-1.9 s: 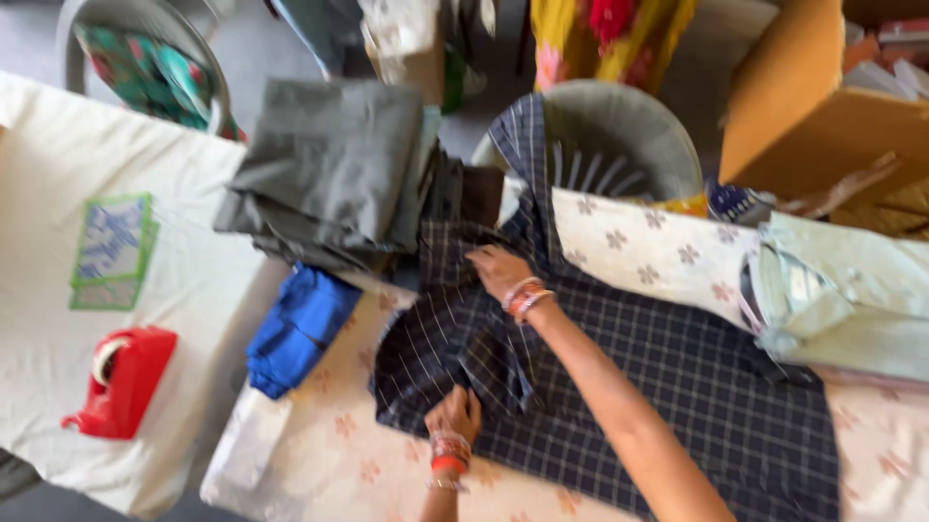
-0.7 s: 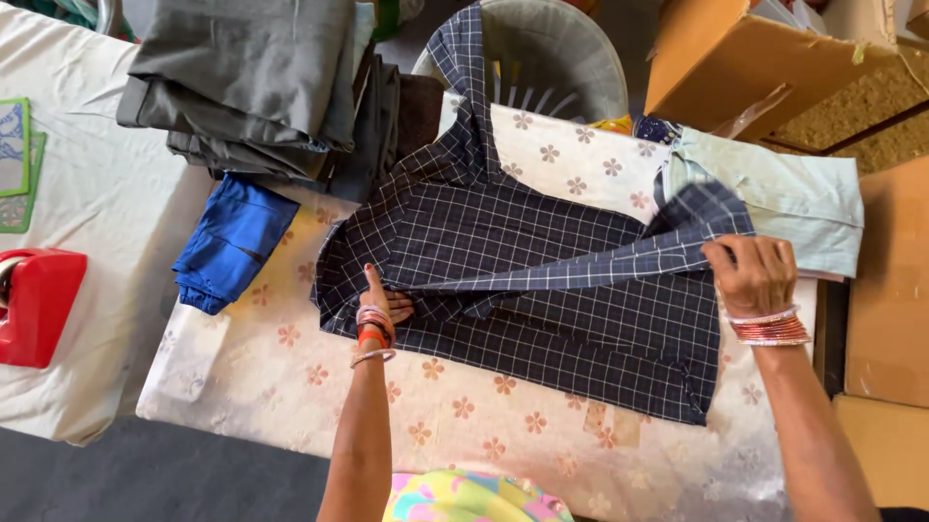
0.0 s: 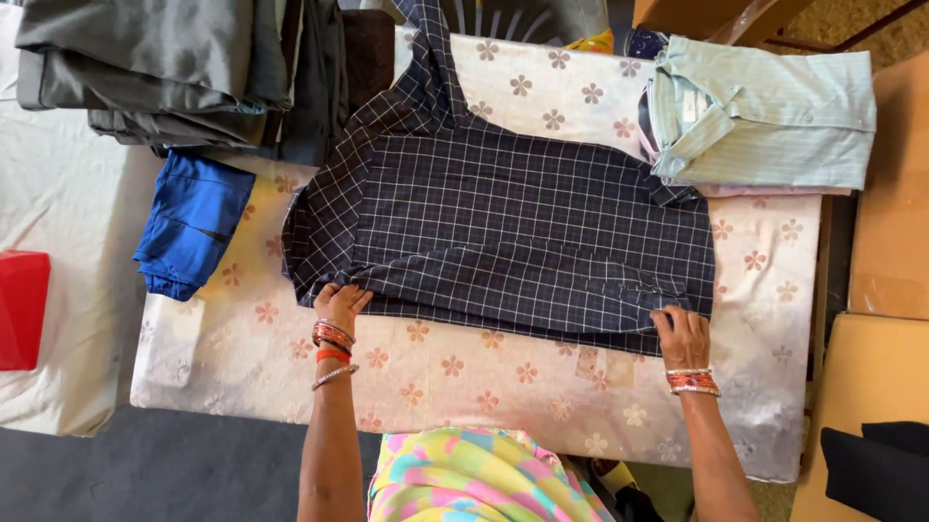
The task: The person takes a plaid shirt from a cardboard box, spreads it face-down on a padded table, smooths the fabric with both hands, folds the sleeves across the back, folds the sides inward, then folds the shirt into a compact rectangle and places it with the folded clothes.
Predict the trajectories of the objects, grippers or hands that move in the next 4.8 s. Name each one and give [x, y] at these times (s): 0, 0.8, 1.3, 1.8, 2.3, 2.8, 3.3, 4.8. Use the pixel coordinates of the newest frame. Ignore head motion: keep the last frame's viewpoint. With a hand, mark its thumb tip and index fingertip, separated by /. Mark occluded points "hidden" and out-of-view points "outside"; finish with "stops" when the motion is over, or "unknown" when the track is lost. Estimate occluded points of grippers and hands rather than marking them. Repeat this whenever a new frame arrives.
navy plaid shirt: [501, 232] [498, 212] [511, 201] [519, 217] [491, 221] [494, 248] [492, 249] [491, 271]
left hand: [350, 285]/[345, 284] [475, 278]/[481, 245] [396, 232]/[392, 206] [414, 125]/[404, 93] [405, 104]/[385, 98] [371, 185]/[351, 172] [371, 220]/[358, 214] [335, 231]/[342, 197]
right hand: [663, 322]/[652, 316] [527, 302]/[542, 266] [636, 295]/[654, 271] [650, 174]/[656, 148] [657, 166]/[656, 161] [668, 224]/[660, 212] [663, 270]/[648, 261] [660, 257]/[694, 242]

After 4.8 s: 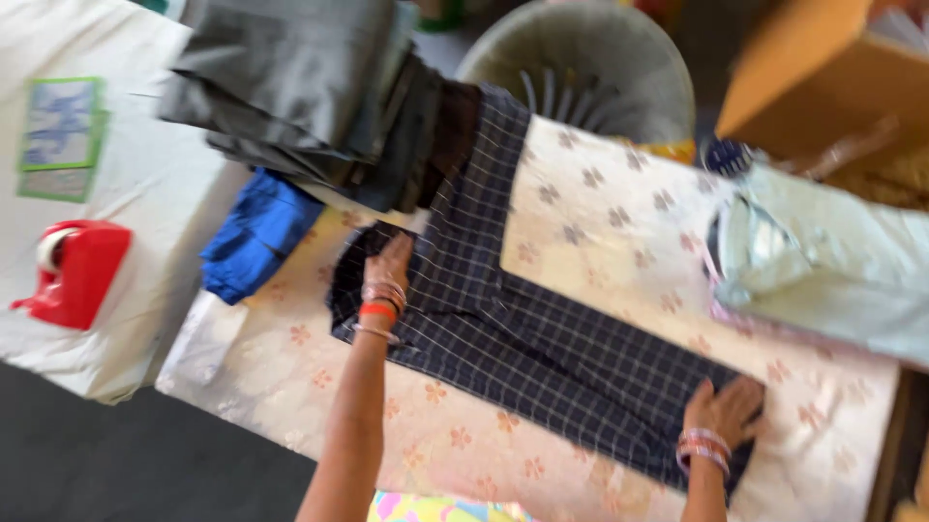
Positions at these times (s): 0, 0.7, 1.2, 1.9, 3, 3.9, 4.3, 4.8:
navy plaid shirt: [530, 345] [479, 287] [502, 309] [509, 291] [537, 321] [524, 332] [523, 325] [540, 330]
left hand: [393, 265]/[408, 236] [398, 260]/[397, 235] [397, 253]/[398, 228] [412, 245]/[413, 221] [422, 240]/[424, 217] [414, 251]/[416, 224] [414, 247]/[416, 220] [423, 244]/[416, 234]
right hand: [707, 380]/[748, 375] [504, 127]/[484, 109] [514, 152]/[508, 141] [502, 134]/[498, 118] [556, 377]/[575, 373] outside/[511, 493] outside/[634, 517] [694, 393]/[695, 386]

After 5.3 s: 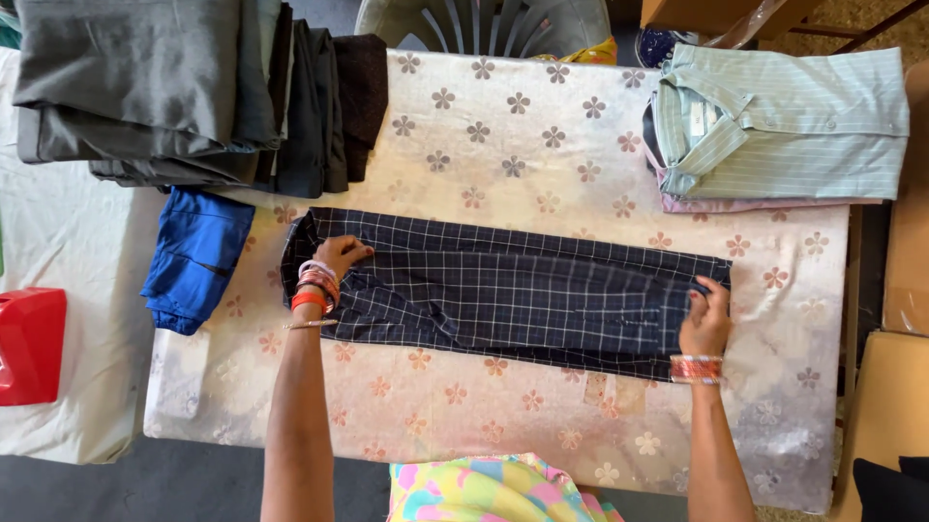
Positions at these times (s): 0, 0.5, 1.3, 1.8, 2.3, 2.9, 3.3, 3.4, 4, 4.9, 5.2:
navy plaid shirt: [508, 293] [508, 291] [509, 300] [501, 304] [487, 293] [509, 282] [515, 279] [515, 279] [515, 279] [518, 305] [500, 307]
left hand: [373, 248]/[364, 253] [362, 235]/[357, 229] [425, 324]/[402, 312] [341, 255]/[337, 251] [337, 255]/[324, 260] [450, 273]/[436, 237] [403, 256]/[386, 226] [402, 252]/[391, 225] [499, 312]/[490, 273] [321, 347]/[301, 363] [309, 332]/[313, 343]
right hand: [699, 291]/[703, 278] [677, 265]/[684, 257] [664, 268]/[675, 257] [654, 279]/[679, 260] [660, 290]/[680, 267] [588, 273]/[619, 240] [645, 271]/[682, 246] [644, 272]/[680, 249] [569, 310]/[595, 272] unknown

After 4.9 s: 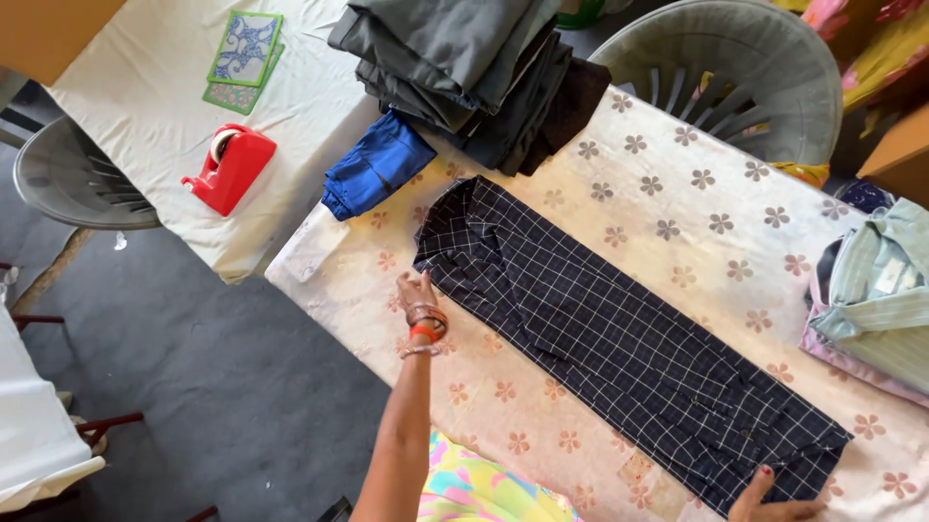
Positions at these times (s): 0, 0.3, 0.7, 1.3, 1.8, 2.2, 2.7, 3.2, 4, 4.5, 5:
navy plaid shirt: [613, 342] [599, 333] [593, 323] [567, 384] [560, 377] [580, 361] [580, 361] [580, 361] [573, 369] [571, 374] [581, 375]
left hand: [428, 271]/[406, 273] [426, 255]/[421, 265] [431, 251]/[423, 251] [403, 314]/[391, 310] [524, 296]/[511, 258] [509, 242]/[492, 210] [508, 238]/[493, 206] [520, 294]/[513, 262] [580, 377]/[578, 342] [582, 390]/[583, 365] [574, 377]/[588, 376]

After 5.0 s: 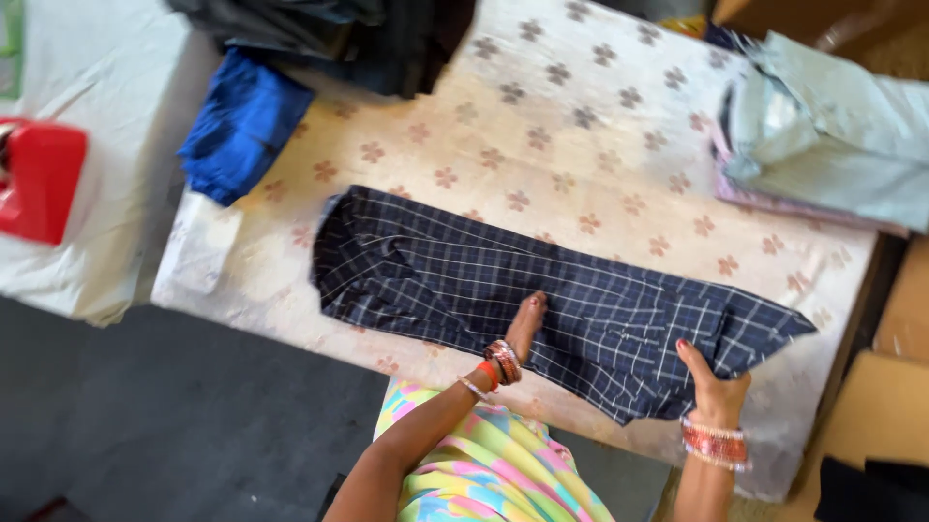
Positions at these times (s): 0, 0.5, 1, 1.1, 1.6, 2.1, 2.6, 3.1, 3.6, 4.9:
navy plaid shirt: [540, 302] [448, 277] [449, 274] [446, 272] [441, 269] [452, 265] [446, 271] [519, 286] [537, 278] [545, 278]
left hand: [532, 300]/[543, 293] [479, 334]/[507, 348] [390, 338]/[417, 350] [389, 339]/[414, 349] [400, 345]/[416, 354] [499, 371]/[497, 358] [526, 361]/[536, 344] [586, 386]/[604, 374] [487, 286]/[481, 251] [491, 197]/[500, 170]
right hand: [679, 347]/[696, 334] [430, 264]/[442, 248] [416, 254]/[438, 240] [413, 250]/[435, 235] [356, 293]/[375, 260] [570, 245]/[584, 229] [543, 250]/[563, 235] [623, 275]/[648, 264] [547, 332]/[572, 297] [614, 277]/[646, 251]

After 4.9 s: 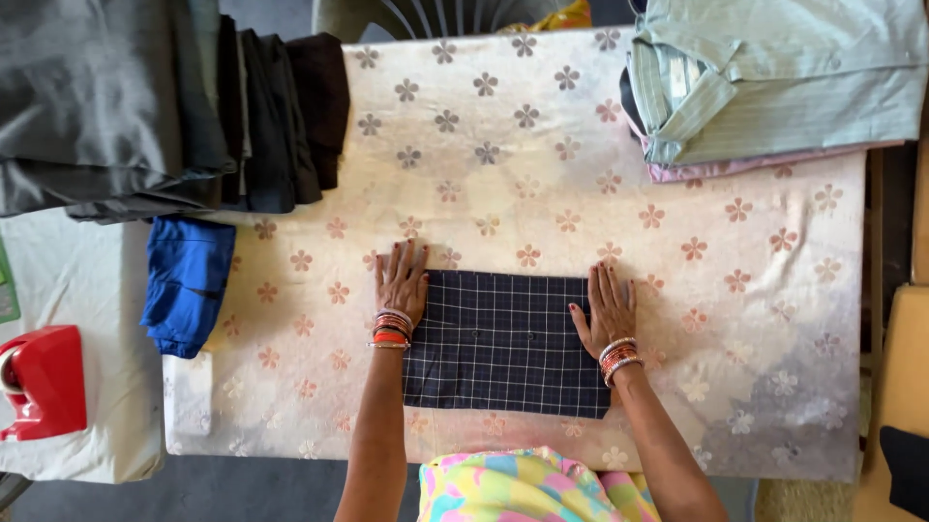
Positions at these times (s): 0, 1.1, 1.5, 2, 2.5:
left hand: [425, 273]/[424, 244] [423, 353]/[413, 321] [470, 338]/[465, 308] [444, 263]/[443, 236] [455, 285]/[446, 259]
right hand: [574, 304]/[597, 266] [579, 386]/[596, 349] [532, 375]/[551, 329] [576, 290]/[594, 252] [597, 288]/[635, 270]

